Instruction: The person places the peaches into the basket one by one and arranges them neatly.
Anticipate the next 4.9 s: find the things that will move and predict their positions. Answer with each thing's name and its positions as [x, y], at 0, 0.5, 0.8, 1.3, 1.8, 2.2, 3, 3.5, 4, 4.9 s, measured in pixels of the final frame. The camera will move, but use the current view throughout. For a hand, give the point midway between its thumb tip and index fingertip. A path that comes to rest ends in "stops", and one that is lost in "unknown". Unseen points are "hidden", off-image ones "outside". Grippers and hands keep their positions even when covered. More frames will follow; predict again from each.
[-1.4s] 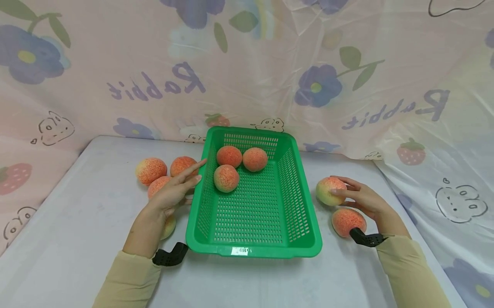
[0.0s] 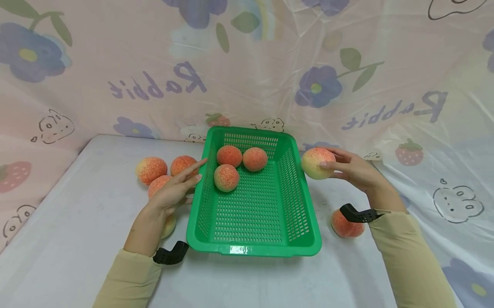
yellow-pink peach: [318, 163] [306, 156] [295, 155] [275, 159] [264, 164] [257, 170] [253, 178] stops
right hand: [323, 158] [309, 151] [299, 150] [278, 152] [266, 157] [258, 163] [251, 174] [261, 161] [280, 151] [317, 151]

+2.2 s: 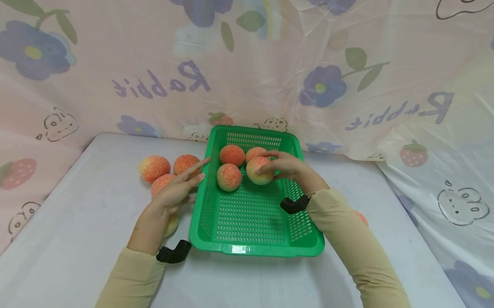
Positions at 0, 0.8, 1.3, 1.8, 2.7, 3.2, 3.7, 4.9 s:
right hand: [261, 163] [254, 173] [264, 161] [284, 151] [321, 152] [335, 162] [348, 177] [350, 203]

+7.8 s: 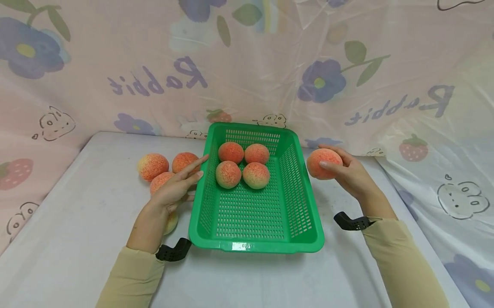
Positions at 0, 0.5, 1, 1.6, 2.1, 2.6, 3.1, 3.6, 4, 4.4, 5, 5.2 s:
red-pink peach: [324, 163] [304, 152] [288, 150] [267, 157] [252, 169] [240, 184] [230, 198] [230, 204] [231, 203] stops
right hand: [323, 156] [301, 144] [284, 142] [262, 149] [245, 163] [232, 180] [221, 197] [224, 200] [232, 200] [231, 197] [249, 184] [258, 179]

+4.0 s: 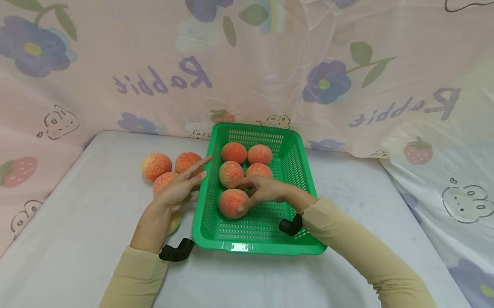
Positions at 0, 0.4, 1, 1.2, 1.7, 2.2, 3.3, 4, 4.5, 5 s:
left hand: [210, 164] [209, 164] [209, 164] [209, 164] [209, 164] [209, 164] [209, 164] [210, 164] [198, 166] [179, 185]
right hand: [235, 201] [234, 197] [252, 185] [261, 180] [280, 175] [301, 167] [312, 166] stops

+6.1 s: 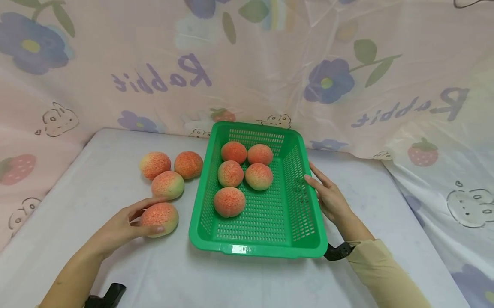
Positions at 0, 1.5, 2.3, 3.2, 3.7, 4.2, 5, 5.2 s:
pink and pale green peach: [159, 220] [174, 191] [215, 169] [253, 154] [267, 172] [274, 193] [262, 205] [261, 204]
left hand: [165, 213] [179, 186] [223, 164] [262, 149] [278, 169] [285, 193] [272, 204] [274, 198]

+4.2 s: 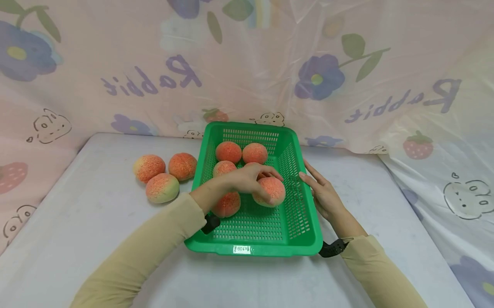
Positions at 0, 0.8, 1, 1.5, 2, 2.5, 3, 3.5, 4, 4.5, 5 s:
pink and pale green peach: [269, 192] [257, 204] stops
left hand: [280, 191] [267, 203] [268, 197] [276, 184] [271, 161] [241, 138] [205, 133] [189, 135] [187, 146] [192, 158] [187, 149]

